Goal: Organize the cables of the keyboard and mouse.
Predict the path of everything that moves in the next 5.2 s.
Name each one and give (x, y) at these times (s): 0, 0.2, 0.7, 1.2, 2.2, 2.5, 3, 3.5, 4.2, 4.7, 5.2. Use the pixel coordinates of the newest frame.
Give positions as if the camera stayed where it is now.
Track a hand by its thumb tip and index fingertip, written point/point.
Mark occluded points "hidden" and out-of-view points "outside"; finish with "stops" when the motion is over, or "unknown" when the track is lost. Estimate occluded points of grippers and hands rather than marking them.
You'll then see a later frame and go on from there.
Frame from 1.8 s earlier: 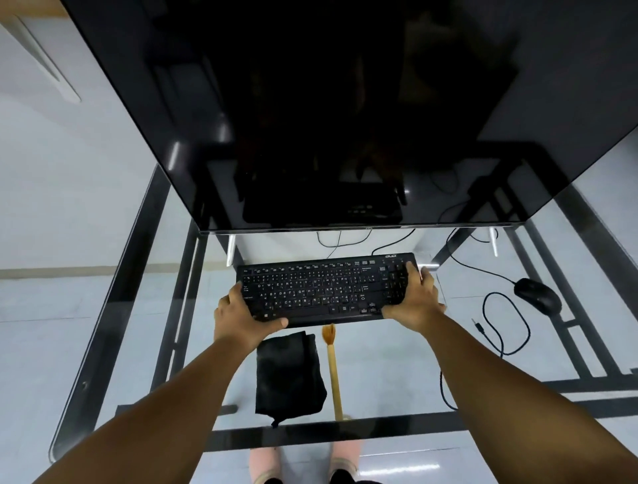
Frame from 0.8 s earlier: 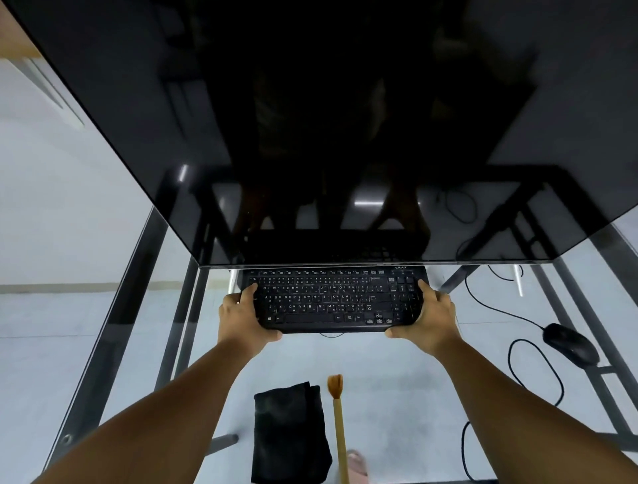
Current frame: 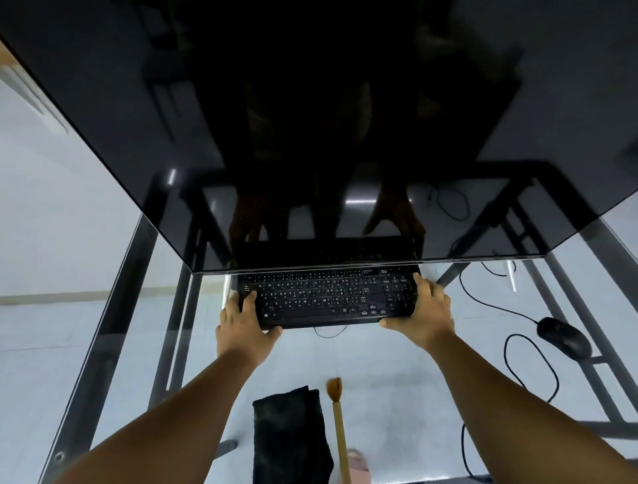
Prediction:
black wired mouse: (564, 338) (564, 338) (564, 338) (563, 335) (493, 277) (492, 277) (501, 285) stops
black USB cable: (522, 381) (522, 381) (522, 381) (522, 381) (522, 381) (522, 381) (522, 381) (524, 417) (475, 331) (467, 352) (457, 310)
left hand: (279, 324)/(250, 289) (302, 321)/(277, 289) (421, 319)/(401, 285) (445, 324)/(421, 289) (416, 317)/(395, 280) (416, 317)/(395, 280) (419, 346)/(401, 306) (446, 386)/(441, 369) (421, 393)/(413, 388) (392, 339)/(395, 338) (437, 312)/(441, 314)
right hand: (380, 321)/(417, 274) (396, 308)/(427, 276) (517, 319)/(518, 288) (563, 348)/(561, 318) (475, 283)/(491, 279) (471, 283)/(490, 279) (509, 349)/(498, 348) (519, 394)/(512, 381) (483, 325)/(491, 325) (486, 330)/(481, 316) (436, 316)/(433, 322)

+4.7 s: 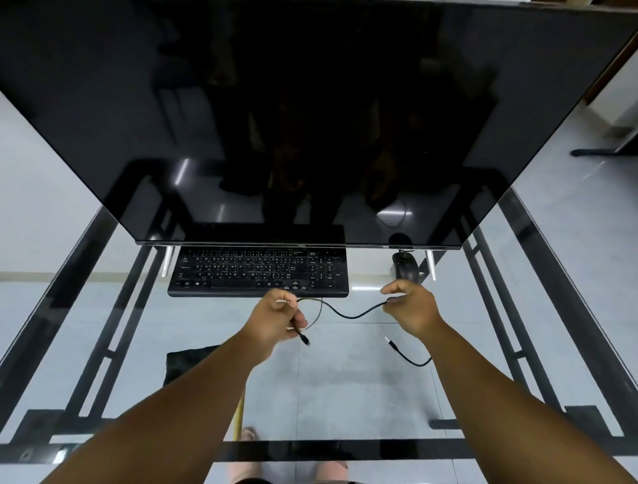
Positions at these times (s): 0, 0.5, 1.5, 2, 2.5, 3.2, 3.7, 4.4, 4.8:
black USB cable: (351, 316) (335, 274) (346, 284) (342, 264) (326, 296) (325, 311) (331, 302) (316, 293) (314, 287)
left hand: (293, 304)/(295, 303) (315, 273)/(318, 275) (279, 254)/(277, 259) (304, 259)/(314, 287) (234, 246)/(257, 236) (319, 305)/(329, 317) (323, 287)/(329, 315) (301, 260)/(316, 272) (293, 260)/(303, 257)
right hand: (385, 305)/(381, 292) (338, 289)/(334, 293) (354, 298)/(353, 299) (362, 259)/(367, 262) (357, 313)/(356, 328) (357, 261)/(346, 275) (361, 263)/(359, 263) (355, 313)/(354, 311) (347, 321)/(340, 321)

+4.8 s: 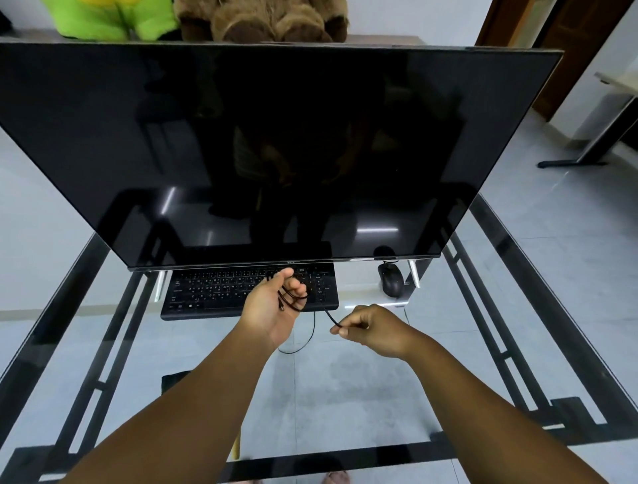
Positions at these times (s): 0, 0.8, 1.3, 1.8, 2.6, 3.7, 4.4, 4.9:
black USB cable: (305, 300) (325, 292) (326, 290) (328, 287) (333, 287) (335, 283) (307, 271) (319, 264)
left hand: (284, 275)/(293, 272) (312, 277)/(319, 282) (311, 276)/(316, 282) (308, 279)/(314, 286) (314, 287)/(324, 295) (319, 289)/(326, 294) (290, 270)/(294, 271) (312, 278)/(316, 274)
right hand: (338, 330)/(331, 331) (342, 293)/(345, 289) (340, 294)/(343, 288) (346, 292)/(341, 292) (344, 288)/(356, 275) (341, 278)/(345, 265) (336, 285)/(338, 284) (339, 272)/(334, 268)

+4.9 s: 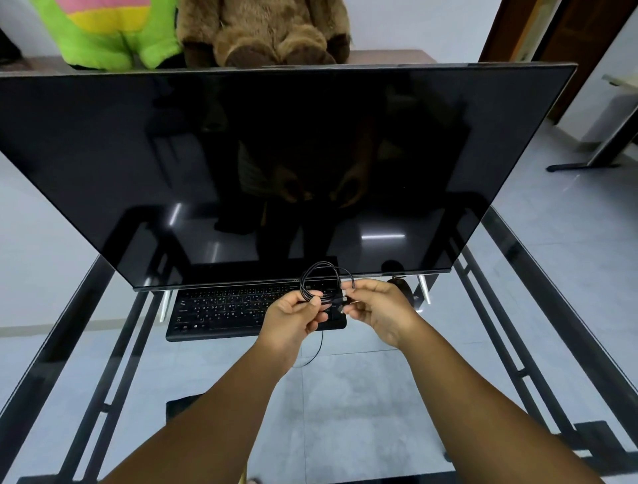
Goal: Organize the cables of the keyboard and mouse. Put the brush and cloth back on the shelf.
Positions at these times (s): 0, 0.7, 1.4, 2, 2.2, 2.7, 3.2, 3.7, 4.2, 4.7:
black USB cable: (326, 285) (344, 298) (364, 308) (363, 305) (363, 300) stops
folded black cloth: (180, 408) (180, 408) (180, 408) (180, 408) (180, 408) (180, 408) (199, 440) (201, 442) (207, 436) (207, 426)
wooden-handled brush: (243, 477) (243, 477) (243, 477) (243, 477) (243, 477) (243, 477) (243, 477) (232, 432) (249, 412) (249, 399)
left hand: (319, 300)/(323, 296) (340, 320)/(340, 315) (308, 326)/(291, 299) (306, 330)/(289, 299) (305, 331)/(289, 298) (278, 339)/(262, 310) (190, 407)/(155, 393) (189, 431)/(178, 433) (194, 393)/(192, 403) (200, 389)/(198, 392)
right hand: (347, 293)/(342, 288) (352, 298)/(354, 297) (377, 303)/(384, 298) (365, 318)/(376, 302) (368, 309)/(377, 296) (370, 312)/(379, 297) (261, 390)/(275, 394) (245, 416)/(255, 424) (263, 398)/(268, 395) (260, 390)/(263, 385)

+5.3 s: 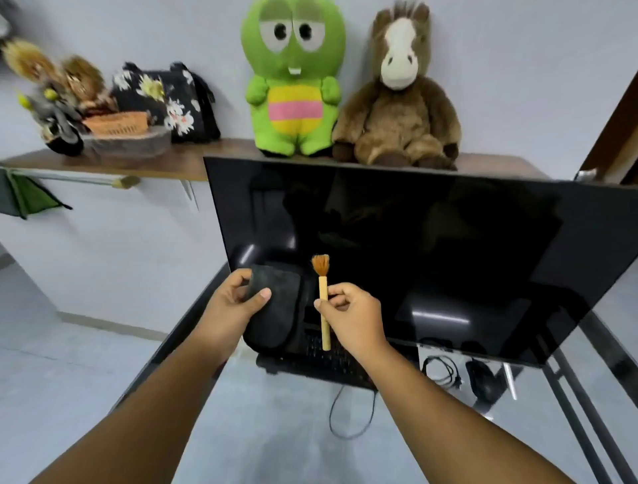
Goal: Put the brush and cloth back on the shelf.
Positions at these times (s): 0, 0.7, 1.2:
folded black cloth: (271, 307) (149, 115) (185, 137)
wooden-handled brush: (324, 303) (213, 103) (221, 137)
left hand: (269, 293)/(270, 282) (154, 104)/(150, 84) (193, 135)/(188, 116)
right hand: (317, 301)/(322, 296) (216, 104)/(224, 103) (225, 138)/(231, 137)

